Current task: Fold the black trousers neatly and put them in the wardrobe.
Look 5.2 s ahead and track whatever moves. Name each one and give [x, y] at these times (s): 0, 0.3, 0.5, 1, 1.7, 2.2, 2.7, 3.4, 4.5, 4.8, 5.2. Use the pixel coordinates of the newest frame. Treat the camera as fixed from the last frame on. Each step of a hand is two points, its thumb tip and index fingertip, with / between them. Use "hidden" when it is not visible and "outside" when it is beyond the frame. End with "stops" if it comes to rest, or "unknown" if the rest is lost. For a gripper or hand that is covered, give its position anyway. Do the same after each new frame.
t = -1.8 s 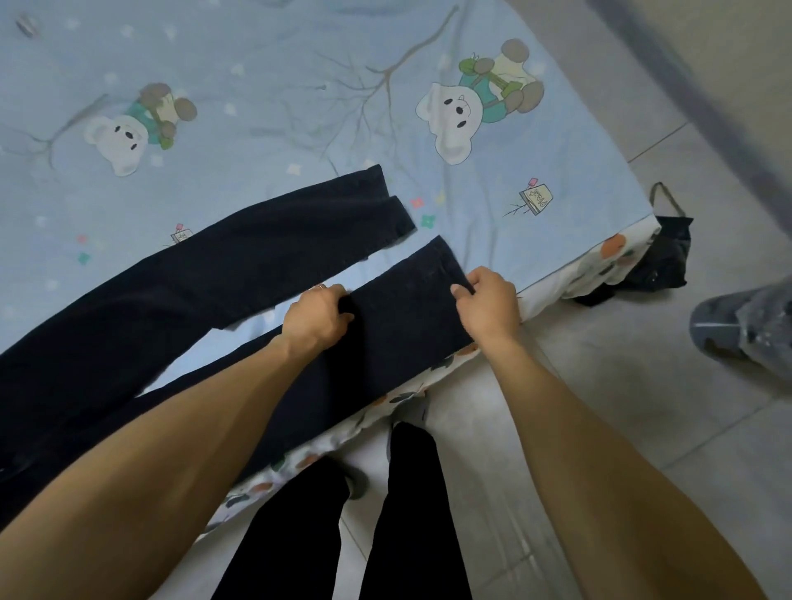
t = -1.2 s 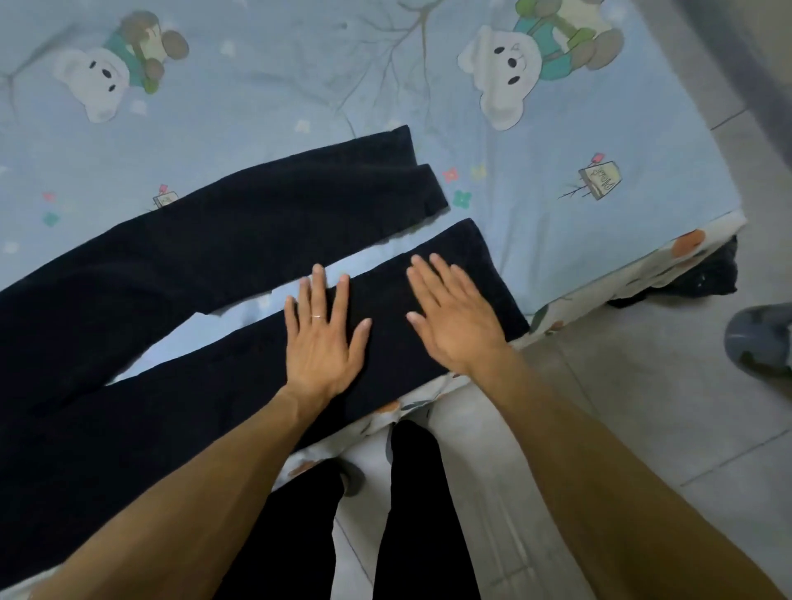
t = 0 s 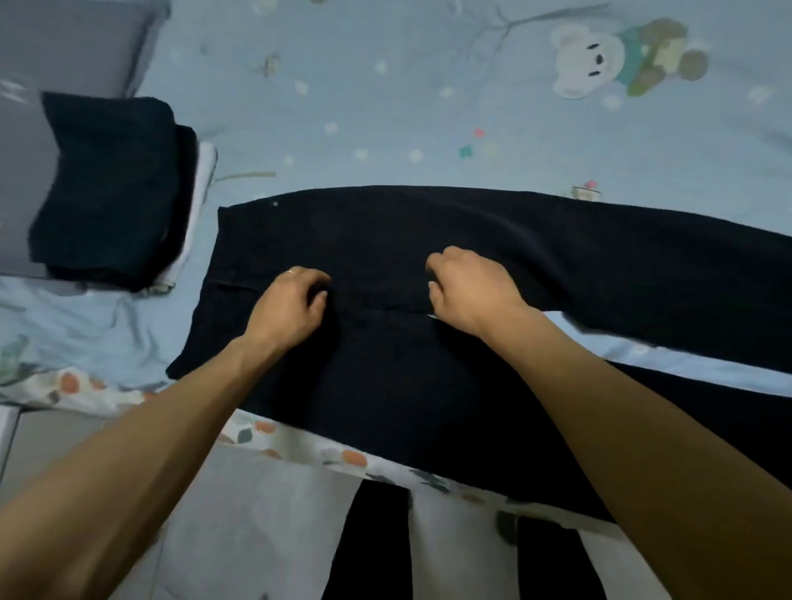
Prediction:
black trousers: [495, 334] [393, 305] [375, 307] [360, 341] [427, 369] [463, 369] [496, 400] [515, 406] [608, 439] [657, 453] [674, 450]
left hand: [324, 294]/[328, 280] [262, 242]/[271, 208] [270, 235]/[277, 193] [177, 319]/[179, 302] [232, 400]/[232, 366] [357, 421]/[374, 401] [434, 450]/[437, 420] [574, 436]/[570, 389] outside/[788, 415] outside outside
right hand: [430, 278]/[433, 273] [351, 237]/[352, 217] [351, 233]/[353, 185] [299, 319]/[308, 299] [378, 401]/[386, 375] [452, 419]/[451, 393] [596, 434]/[584, 434] [605, 430]/[664, 404] outside outside outside

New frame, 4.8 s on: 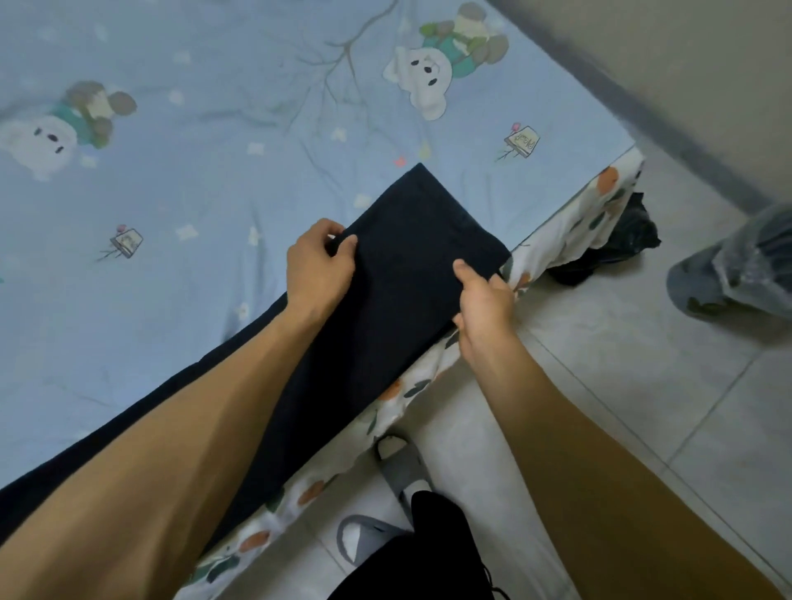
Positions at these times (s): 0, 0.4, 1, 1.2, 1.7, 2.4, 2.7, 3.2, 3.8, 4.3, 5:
black trousers: [334, 359] [352, 342] [362, 339] [360, 342] [299, 338] [234, 420] [221, 432] [182, 471] [83, 539] [91, 526] [94, 515]
left hand: [350, 236]/[352, 242] [417, 202]/[406, 221] [433, 195]/[421, 216] [436, 196]/[419, 214] [418, 269]/[398, 229] [262, 381]/[230, 349] [192, 427]/[151, 403] [65, 502]/[40, 476] outside outside outside
right hand: [448, 266]/[455, 264] [480, 258]/[482, 274] [510, 249]/[500, 276] [475, 262]/[484, 264] [469, 229]/[462, 232] [269, 376]/[260, 331] [235, 397]/[233, 347] [115, 490]/[104, 446] outside outside outside/[0, 483]

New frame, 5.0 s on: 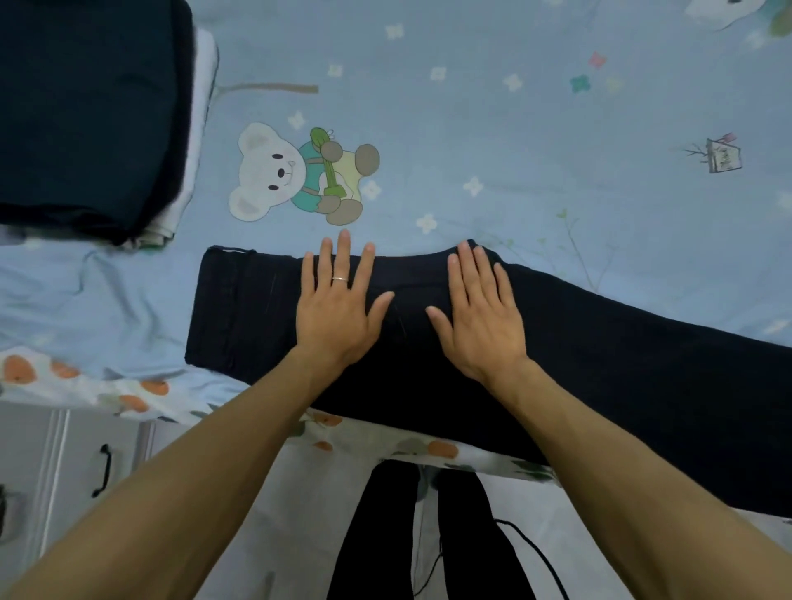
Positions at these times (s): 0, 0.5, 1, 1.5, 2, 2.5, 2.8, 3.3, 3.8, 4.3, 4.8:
black trousers: [520, 359] [511, 356] [781, 474] outside [780, 410] outside outside [673, 390] [653, 388] [637, 381] [653, 386]
left hand: [386, 291]/[364, 248] [247, 306]/[229, 307] [519, 454]/[521, 420] outside outside outside outside [689, 376]/[662, 371] [637, 369]/[572, 337] [671, 388]/[672, 333] [670, 398]/[646, 371]
right hand: [433, 304]/[459, 257] [347, 332]/[344, 279] [637, 395]/[560, 389] outside outside outside outside outside [734, 412]/[751, 353] [708, 401]/[728, 348] outside

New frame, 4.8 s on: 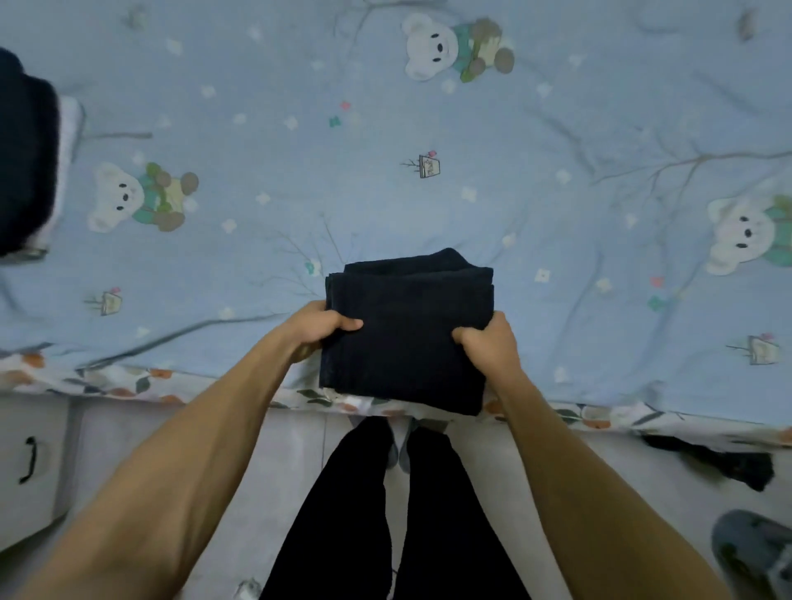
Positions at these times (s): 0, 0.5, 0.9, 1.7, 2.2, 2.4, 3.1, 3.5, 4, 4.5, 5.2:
black trousers: [406, 332] [149, 229] outside outside outside outside outside outside outside outside hidden
stack of folded clothes: [27, 161] [27, 161] [27, 161] [27, 161] [27, 161] [90, 93] [98, 106] outside outside outside hidden
left hand: [361, 328]/[359, 314] outside outside outside outside outside outside outside outside unknown
right hand: [456, 334]/[472, 321] [157, 188]/[200, 168] outside outside outside outside/[39, 152] outside/[21, 140] outside outside outside unknown

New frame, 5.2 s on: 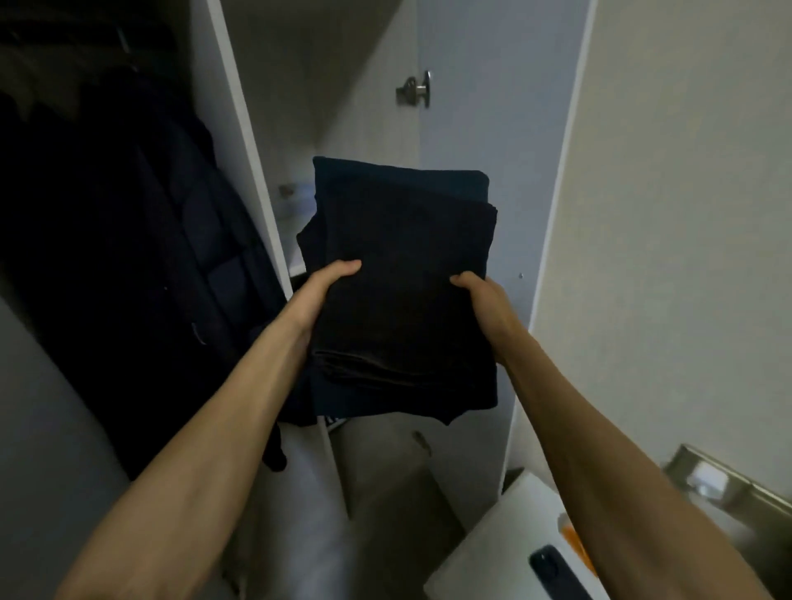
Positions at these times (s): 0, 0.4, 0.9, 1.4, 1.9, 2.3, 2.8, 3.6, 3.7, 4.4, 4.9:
black trousers: [402, 297] [381, 206] [341, 171] [340, 171] [343, 172] [327, 163] [304, 157] [300, 165] stops
stack of folded clothes: [406, 179] [387, 286] [364, 225] [357, 219] [365, 218] [354, 203] [336, 195] [311, 203] stops
white wardrobe door with black handle: [507, 173] [507, 173] [507, 173] [507, 173] [507, 173] [507, 173] [507, 173] [507, 173] [507, 173] [466, 192] [390, 212]
left hand: [362, 266]/[374, 276] [349, 186]/[357, 195] [323, 169]/[331, 183] [318, 165]/[311, 177] [359, 248]/[360, 189] [352, 227]/[347, 179] [315, 204]/[324, 172] [391, 206]/[398, 199] [406, 220]/[417, 211] [492, 233]/[494, 234] [341, 242]/[346, 246]
right hand: [452, 278]/[449, 277] [422, 199]/[422, 205] [373, 158]/[389, 173] [370, 182]/[373, 169] [369, 232]/[373, 182] [381, 200]/[377, 183] [361, 167]/[357, 165] [429, 198]/[426, 193] [450, 212]/[446, 208] [548, 198]/[535, 202] [379, 221]/[380, 242]

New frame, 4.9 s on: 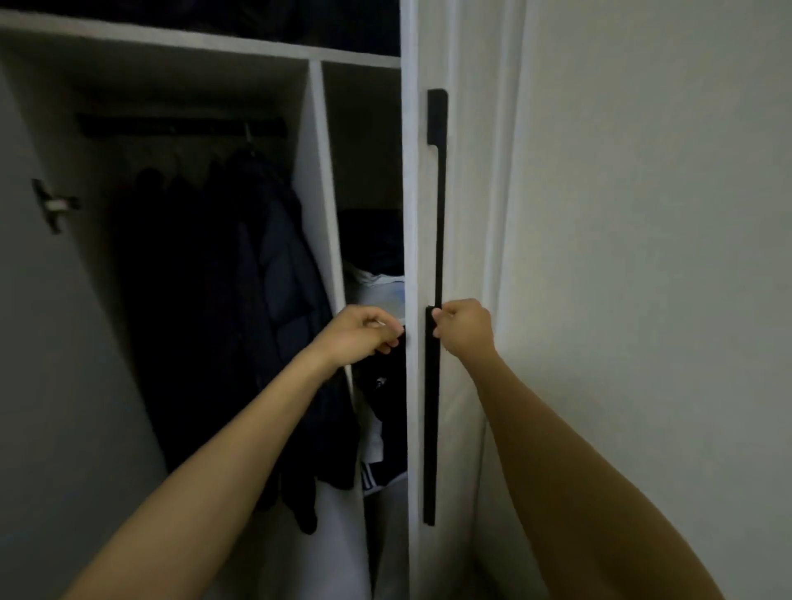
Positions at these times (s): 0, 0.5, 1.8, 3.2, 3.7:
white wardrobe door with black handle: [455, 285] [428, 251] [425, 327] stops
white wardrobe door with black handle: [56, 371] [56, 371] [56, 371] [238, 327] [236, 326]
left hand: [398, 330]/[403, 335] [328, 310]/[332, 311] outside [348, 377]/[337, 388] [342, 355]/[334, 362]
right hand: [439, 310]/[437, 331] [371, 288]/[376, 296] outside [416, 442]/[399, 435] [396, 400]/[380, 395]

